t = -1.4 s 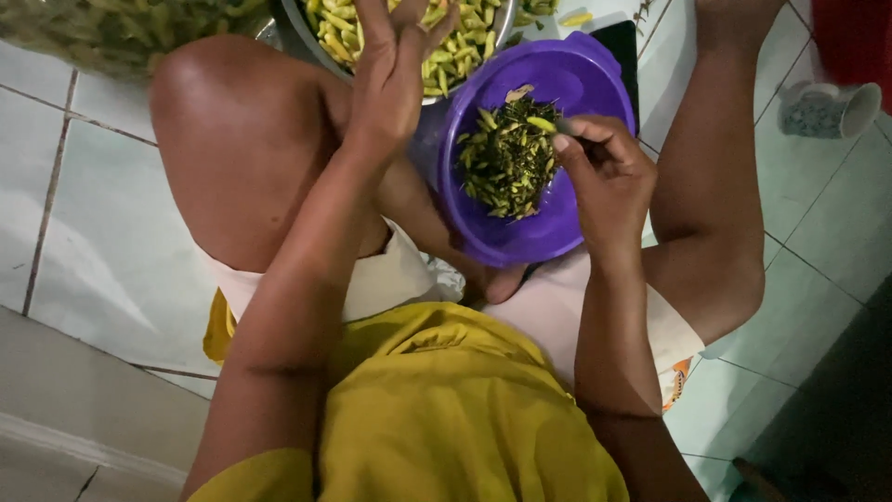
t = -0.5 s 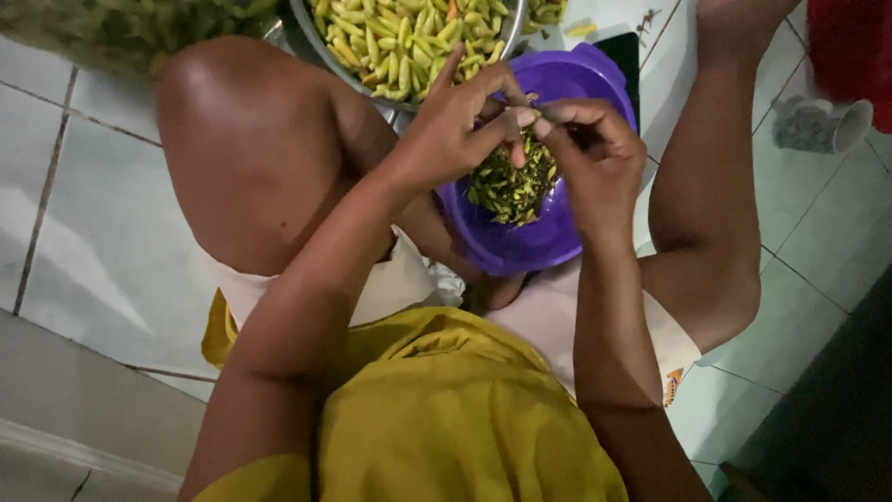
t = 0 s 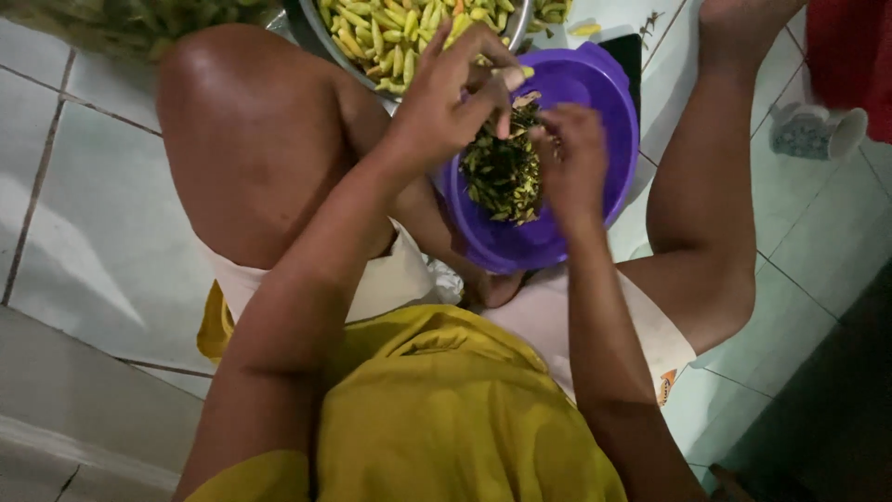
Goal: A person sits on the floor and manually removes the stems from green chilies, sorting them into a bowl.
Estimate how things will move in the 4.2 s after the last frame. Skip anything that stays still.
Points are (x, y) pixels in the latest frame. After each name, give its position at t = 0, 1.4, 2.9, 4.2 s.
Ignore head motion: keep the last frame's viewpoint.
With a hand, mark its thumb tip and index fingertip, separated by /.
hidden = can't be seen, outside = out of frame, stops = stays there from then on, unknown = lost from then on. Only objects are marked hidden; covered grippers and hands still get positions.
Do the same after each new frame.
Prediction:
light green chili: hidden hidden (515, 149) (539, 105)
left hand: (514, 84)/(511, 78) (536, 140)/(521, 24) (468, 48)/outside (521, 106)/outside
right hand: (533, 133)/(538, 118) (558, 143)/(559, 142) (534, 172)/(536, 145) (582, 143)/(579, 113)

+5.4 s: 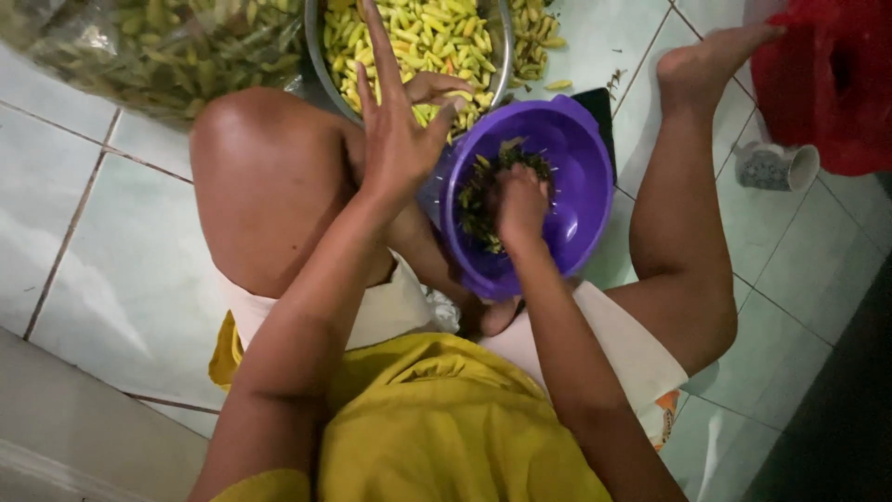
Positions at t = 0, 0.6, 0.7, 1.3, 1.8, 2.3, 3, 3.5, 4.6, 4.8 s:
small green chili: hidden hidden hidden (506, 178) (534, 185) hidden hidden hidden hidden hidden
left hand: (469, 96)/(366, 26) (454, 114)/(398, 28) (453, 116)/(399, 30) (450, 110)/(397, 27) (466, 133)/(418, 40) (438, 111)/(398, 48) (430, 113)/(393, 56) (438, 130)/(411, 60) (456, 151)/(454, 79) (457, 158)/(471, 93)
right hand: (498, 192)/(498, 186) (497, 182)/(500, 178) (497, 181)/(499, 175) (501, 199)/(506, 189) (536, 202)/(544, 189) (550, 151)/(560, 121) (525, 224)/(543, 195) (490, 221)/(483, 218) (535, 229)/(536, 215) (545, 230)/(539, 214)

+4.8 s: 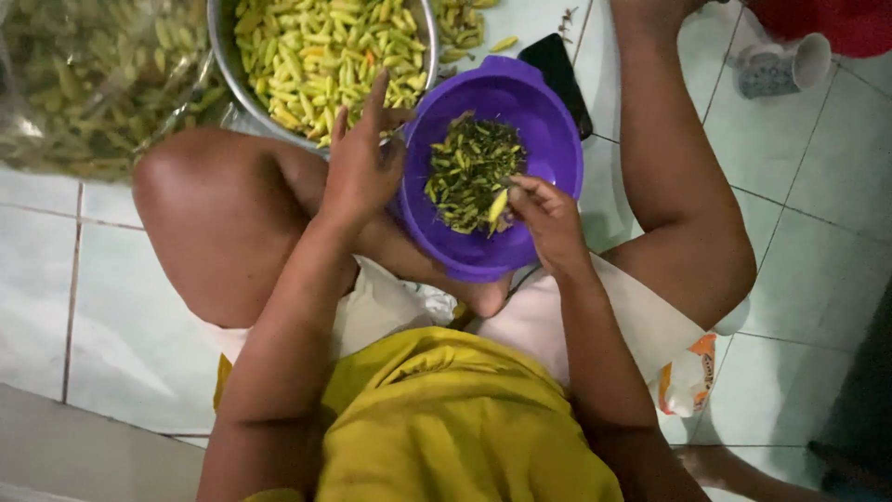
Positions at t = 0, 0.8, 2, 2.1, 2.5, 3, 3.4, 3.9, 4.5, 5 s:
long pale green chili: (498, 206) (478, 157) (449, 141) (436, 131) (363, 90) hidden hidden hidden hidden hidden
stubby yellowish chili: hidden hidden hidden hidden hidden (477, 206) (505, 174) (483, 167) (481, 164) (481, 172)
left hand: (397, 146)/(384, 75) (482, 169)/(482, 140) (453, 147)/(455, 133) (439, 138)/(446, 118) (371, 101)/(361, 73) (347, 66)/(224, 31) (356, 84)/(257, 38) (475, 161)/(474, 133) (468, 162)/(464, 134) (464, 168)/(461, 147)
right hand: (514, 196)/(507, 181) (504, 162)/(503, 157) (480, 203)/(484, 193) (478, 208)/(486, 193) (473, 218)/(479, 171) (504, 214)/(499, 199) (527, 188)/(527, 174) (498, 177)/(501, 166) (499, 171)/(507, 166) (507, 182)/(501, 176)

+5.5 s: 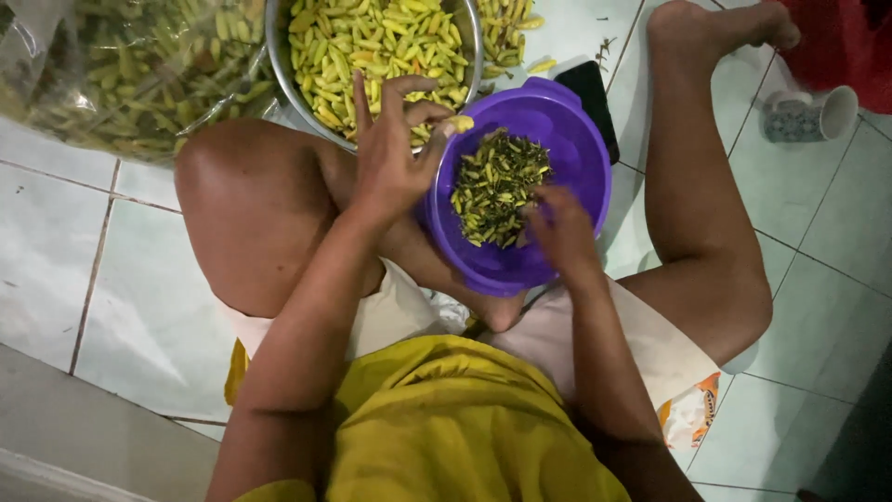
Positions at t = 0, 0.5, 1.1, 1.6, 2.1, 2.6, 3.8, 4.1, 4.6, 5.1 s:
stubby yellowish chili: (459, 124) (429, 100) hidden hidden hidden hidden hidden hidden hidden hidden
small green chili: hidden hidden (521, 189) (525, 203) (519, 235) (498, 202) hidden hidden hidden hidden
small green chili: hidden hidden hidden hidden hidden hidden (530, 199) (516, 190) (529, 203) (482, 179)
left hand: (454, 120)/(422, 84) (419, 97)/(356, 30) (504, 156)/(445, 71) (524, 197)/(495, 104) (506, 223)/(521, 140) (492, 200)/(479, 106) (466, 135)/(466, 125) (512, 187)/(472, 99) (524, 200)/(490, 98) (488, 175)/(456, 87)
right hand: (528, 214)/(534, 191) (524, 212)/(526, 196) (533, 200)/(537, 191) (539, 207)/(540, 197) (531, 235)/(532, 229) (556, 212)/(554, 195) (543, 205)/(548, 188) (535, 195)/(540, 186) (548, 203)/(549, 203) (583, 192)/(613, 158)

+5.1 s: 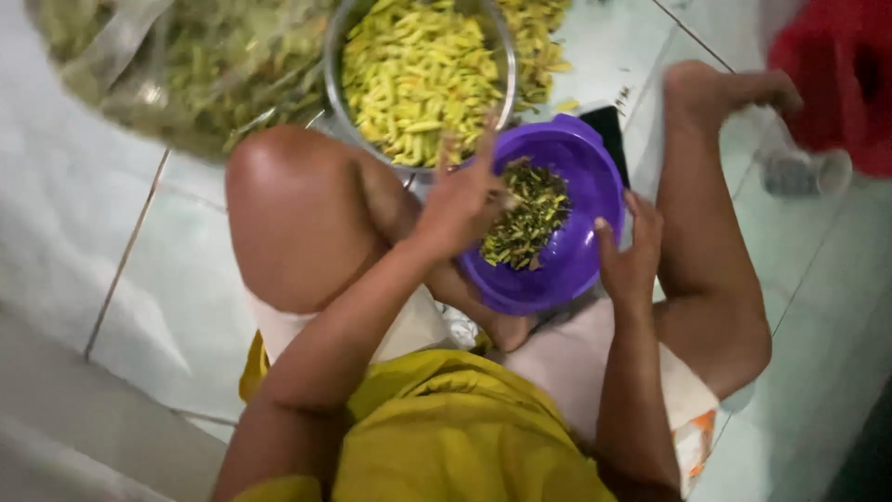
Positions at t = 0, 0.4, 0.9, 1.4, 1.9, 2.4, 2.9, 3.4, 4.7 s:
yellow-green chili: hidden hidden hidden hidden (555, 218) (536, 197) (474, 123) hidden hidden
left hand: (513, 198)/(492, 116) (453, 141)/(409, 61) (440, 138)/(398, 61) (435, 143)/(407, 70) (534, 206)/(521, 124) (516, 198)/(519, 116) (455, 131)/(392, 52) (447, 123)/(372, 51) (457, 168)/(455, 107)
right hand: (597, 223)/(627, 194) (552, 235)/(551, 215) (528, 240)/(529, 222) (516, 219)/(517, 191) (567, 226)/(569, 210) (547, 209)/(550, 203) (525, 175)/(520, 161) (518, 205)/(520, 194) (523, 233)/(528, 207)

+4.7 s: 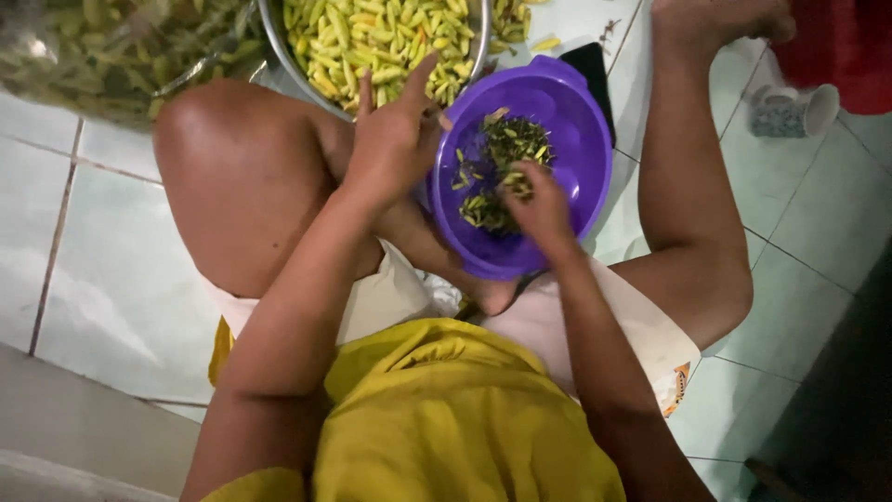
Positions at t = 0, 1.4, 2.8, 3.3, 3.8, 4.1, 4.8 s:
short pale green chili: hidden (522, 185) (496, 149) (495, 151) (502, 156) (509, 156) hidden
left hand: (435, 125)/(429, 52) (451, 137)/(473, 87) (479, 156)/(483, 143) (483, 153)/(479, 149) (492, 164)/(491, 152) (499, 168)/(498, 156) (416, 67)/(387, 12)
right hand: (507, 193)/(512, 165) (535, 195)/(536, 178) (522, 170)/(508, 168) (499, 192)/(506, 178) (514, 173)/(517, 159) (525, 176)/(519, 165) (488, 182)/(492, 169)

